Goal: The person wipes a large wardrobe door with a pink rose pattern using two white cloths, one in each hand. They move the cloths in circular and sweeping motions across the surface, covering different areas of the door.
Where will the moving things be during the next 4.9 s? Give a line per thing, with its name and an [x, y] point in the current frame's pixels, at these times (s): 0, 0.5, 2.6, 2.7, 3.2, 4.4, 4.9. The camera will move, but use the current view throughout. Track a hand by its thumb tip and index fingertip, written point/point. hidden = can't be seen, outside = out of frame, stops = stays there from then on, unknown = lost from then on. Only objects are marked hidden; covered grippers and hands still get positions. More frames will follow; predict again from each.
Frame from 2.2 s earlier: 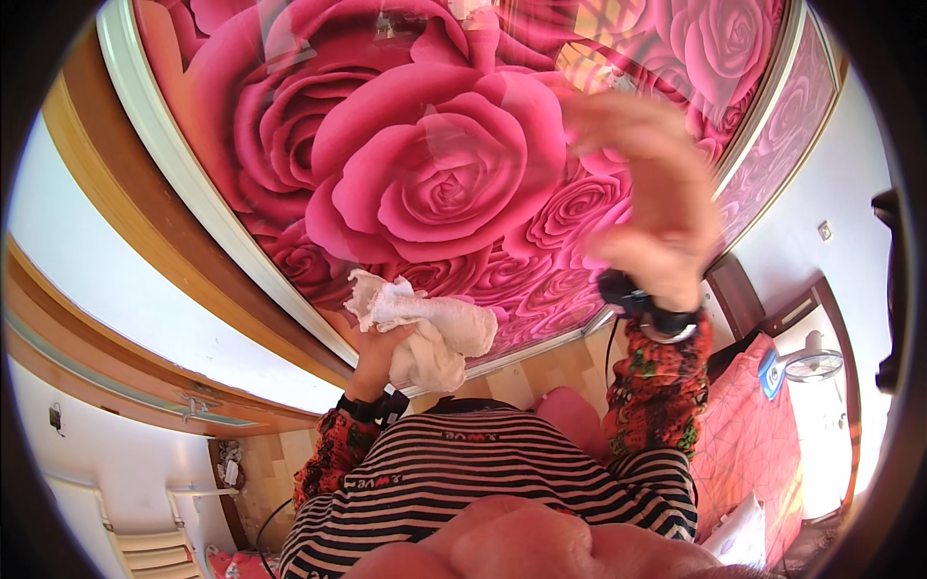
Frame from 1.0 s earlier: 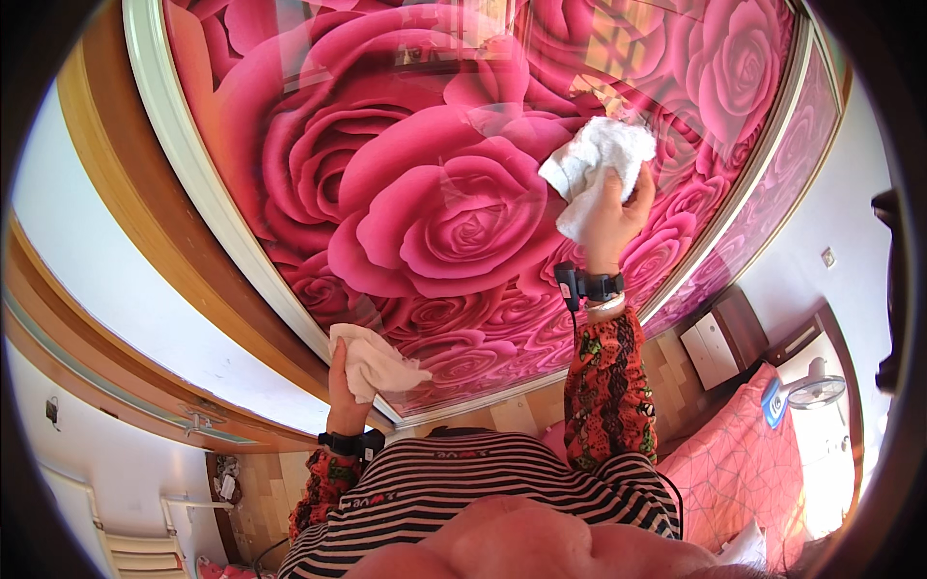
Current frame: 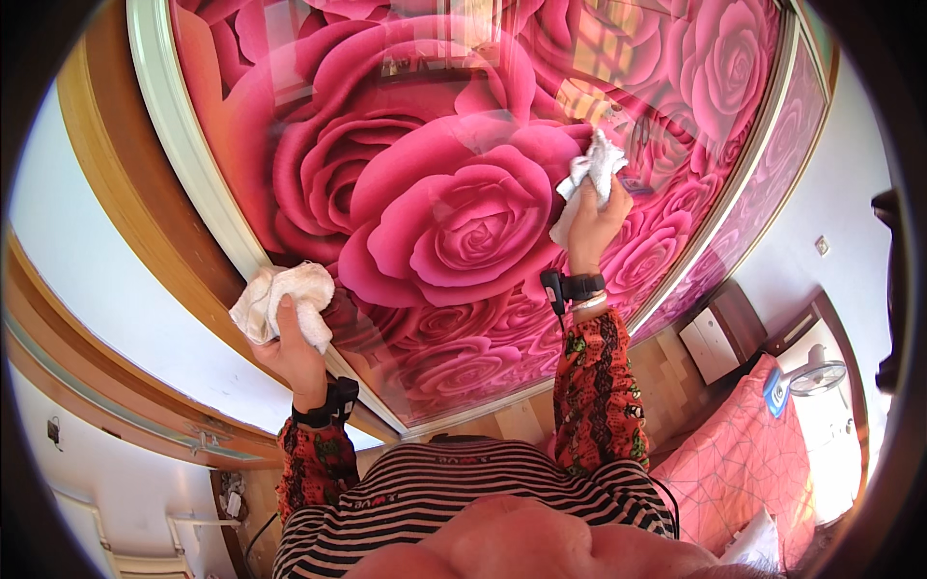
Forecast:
white cloth with frayed, stained edge: [589, 177] [433, 231] [549, 184] [549, 184] [547, 188] [559, 181] [557, 183]
plain white cloth: [285, 303] [309, 268] [413, 123] [421, 135] [314, 125] [453, 57] [375, 165]
left hand: [281, 298]/[262, 284] [317, 274]/[292, 259] [408, 148]/[427, 103] [426, 160]/[446, 120] [321, 154]/[334, 103] [460, 83]/[485, 46] [374, 190]/[393, 148]
right hand: [583, 184]/[604, 170] [445, 251]/[435, 235] [557, 208]/[562, 186] [557, 208]/[562, 186] [552, 212]/[558, 189] [564, 205]/[571, 184] [560, 204]/[571, 183]

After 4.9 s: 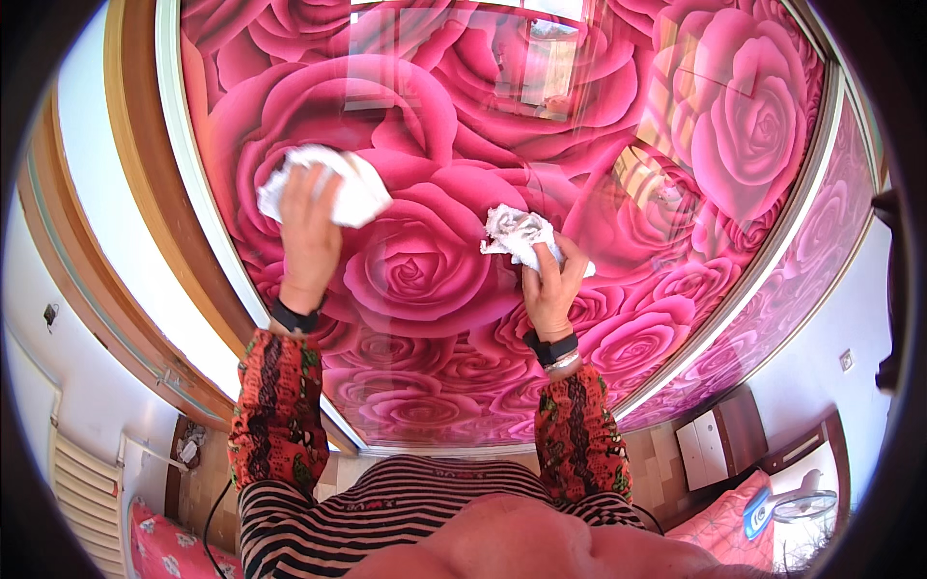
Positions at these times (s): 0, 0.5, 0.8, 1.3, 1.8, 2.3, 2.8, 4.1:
white cloth with frayed, stained edge: [524, 237] [522, 237] [522, 236] [525, 237] [524, 235] [526, 235] [527, 237] [455, 262]
plain white cloth: [324, 187] [432, 129] [368, 196] [403, 94] [295, 212] [383, 175] [277, 234] [309, 301]
left hand: [325, 209]/[339, 174] [432, 155]/[463, 125] [371, 213]/[392, 185] [408, 120]/[430, 86] [295, 231]/[299, 198] [383, 200]/[398, 168] [280, 253]/[278, 221] [306, 322]/[312, 296]
right hand: [527, 261]/[535, 240] [527, 262]/[534, 241] [527, 263]/[534, 242] [531, 261]/[537, 240] [528, 261]/[536, 240] [530, 260]/[535, 238] [535, 260]/[539, 238] [476, 280]/[464, 259]

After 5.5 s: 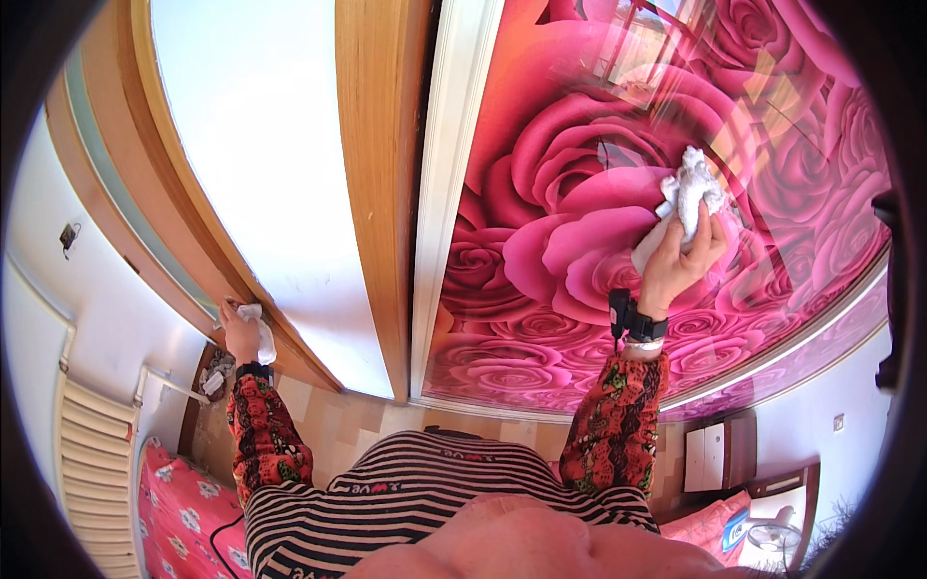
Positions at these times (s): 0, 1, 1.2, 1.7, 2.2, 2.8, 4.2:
white cloth with frayed, stained edge: [687, 200] [587, 187] [573, 197] [642, 178] [605, 227] [600, 214] [709, 216]
plain white cloth: [258, 333] [251, 371] [255, 362] [260, 344] [259, 343] [282, 296] [461, 245]
left hand: [248, 318]/[222, 300] [242, 349]/[223, 340] [245, 339]/[225, 329] [248, 336]/[224, 312] [250, 332]/[226, 308] [273, 298]/[257, 282] [463, 268]/[477, 233]
right hand: [674, 220]/[696, 202] [588, 219]/[600, 195] [583, 229]/[591, 202] [631, 214]/[652, 188] [612, 253]/[619, 228] [606, 243]/[617, 219] [708, 244]/[724, 225]

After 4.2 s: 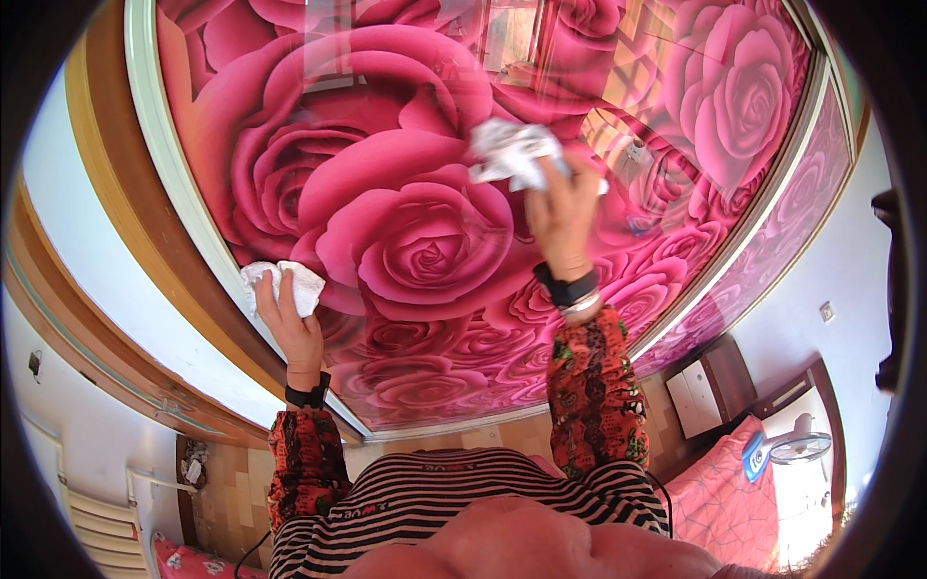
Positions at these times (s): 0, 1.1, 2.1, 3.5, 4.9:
white cloth with frayed, stained edge: [521, 156] [569, 149] [579, 148] [697, 194] [667, 183]
plain white cloth: [282, 288] [287, 298] [327, 289] [415, 274] [545, 175]
left hand: [298, 307]/[288, 273] [301, 304]/[291, 282] [339, 299]/[337, 274] [427, 287]/[430, 260] [543, 202]/[570, 168]
right hand: [538, 188]/[540, 158] [575, 185]/[586, 158] [586, 181]/[599, 154] [687, 201]/[705, 189] [662, 206]/[677, 187]

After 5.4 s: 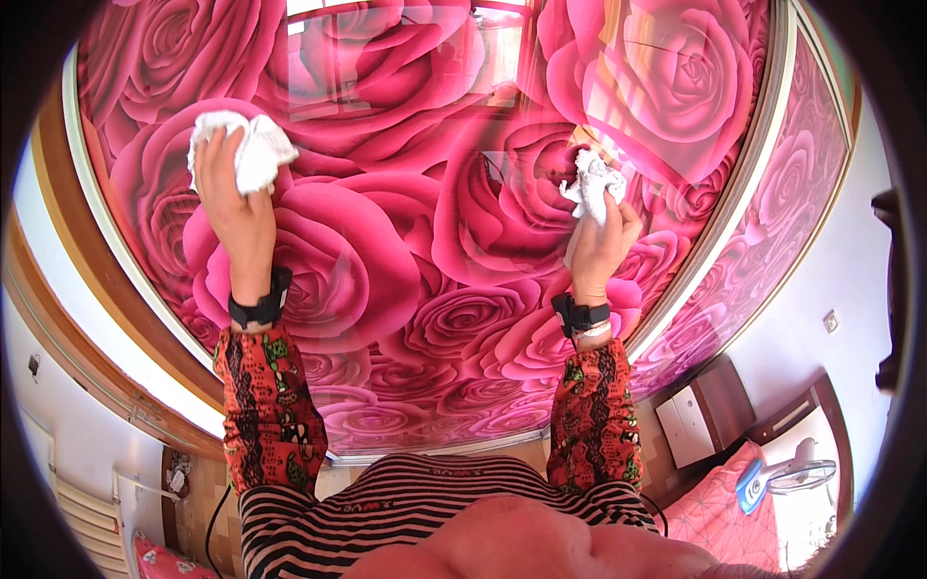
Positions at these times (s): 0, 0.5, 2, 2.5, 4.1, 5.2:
white cloth with frayed, stained edge: [595, 187] [593, 187] [559, 174] [394, 187] [602, 199] [598, 199]
plain white cloth: [242, 152] [424, 207] [270, 285] [273, 287] [378, 169] [428, 99]
left hand: [251, 176]/[246, 128] [426, 230]/[450, 199] [280, 295]/[266, 273] [279, 297]/[266, 274] [370, 194]/[391, 155] [419, 125]/[447, 91]
right hand: [592, 218]/[607, 194] [590, 218]/[605, 194] [553, 203]/[568, 176] [423, 209]/[409, 181] [597, 226]/[614, 204] [594, 226]/[611, 205]

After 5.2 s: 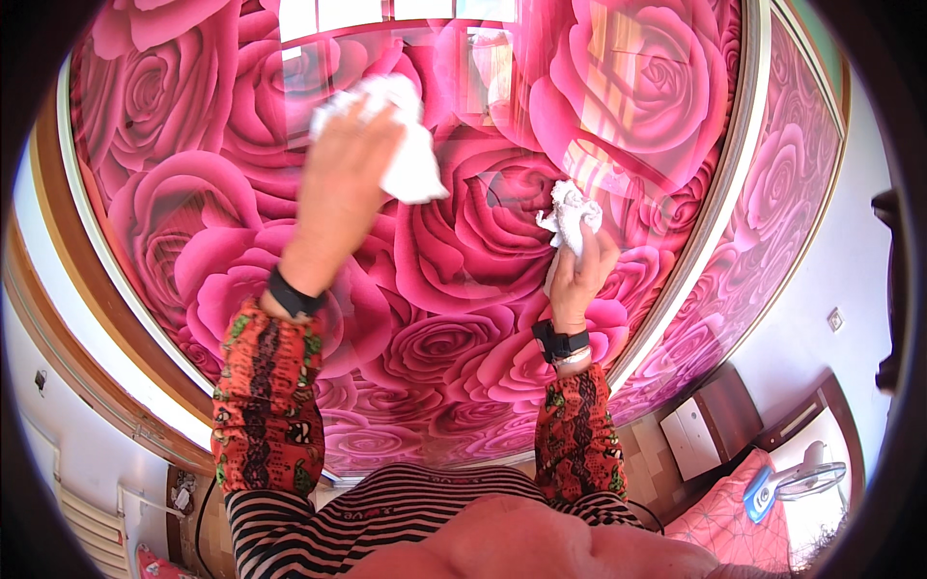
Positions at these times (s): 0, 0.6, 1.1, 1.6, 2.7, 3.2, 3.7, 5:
white cloth with frayed, stained edge: [571, 219] [567, 216] [561, 219] [564, 218] [621, 217] [551, 168] [651, 258] [647, 249]
plain white cloth: [381, 138] [457, 77] [456, 198] [306, 200] [356, 288] [375, 303] stops
left hand: [375, 163]/[397, 128] [454, 98]/[481, 68] [447, 223]/[476, 197] [301, 228]/[304, 185] [359, 298]/[359, 275] [380, 313]/[376, 288] [382, 313]/[368, 292] [381, 316]/[369, 296]
right hand: [569, 246]/[583, 225] [565, 248]/[580, 225] [562, 250]/[577, 228] [561, 248]/[576, 226] [616, 236]/[634, 216] [563, 196]/[567, 168] [646, 269]/[661, 255] [637, 266]/[654, 252]

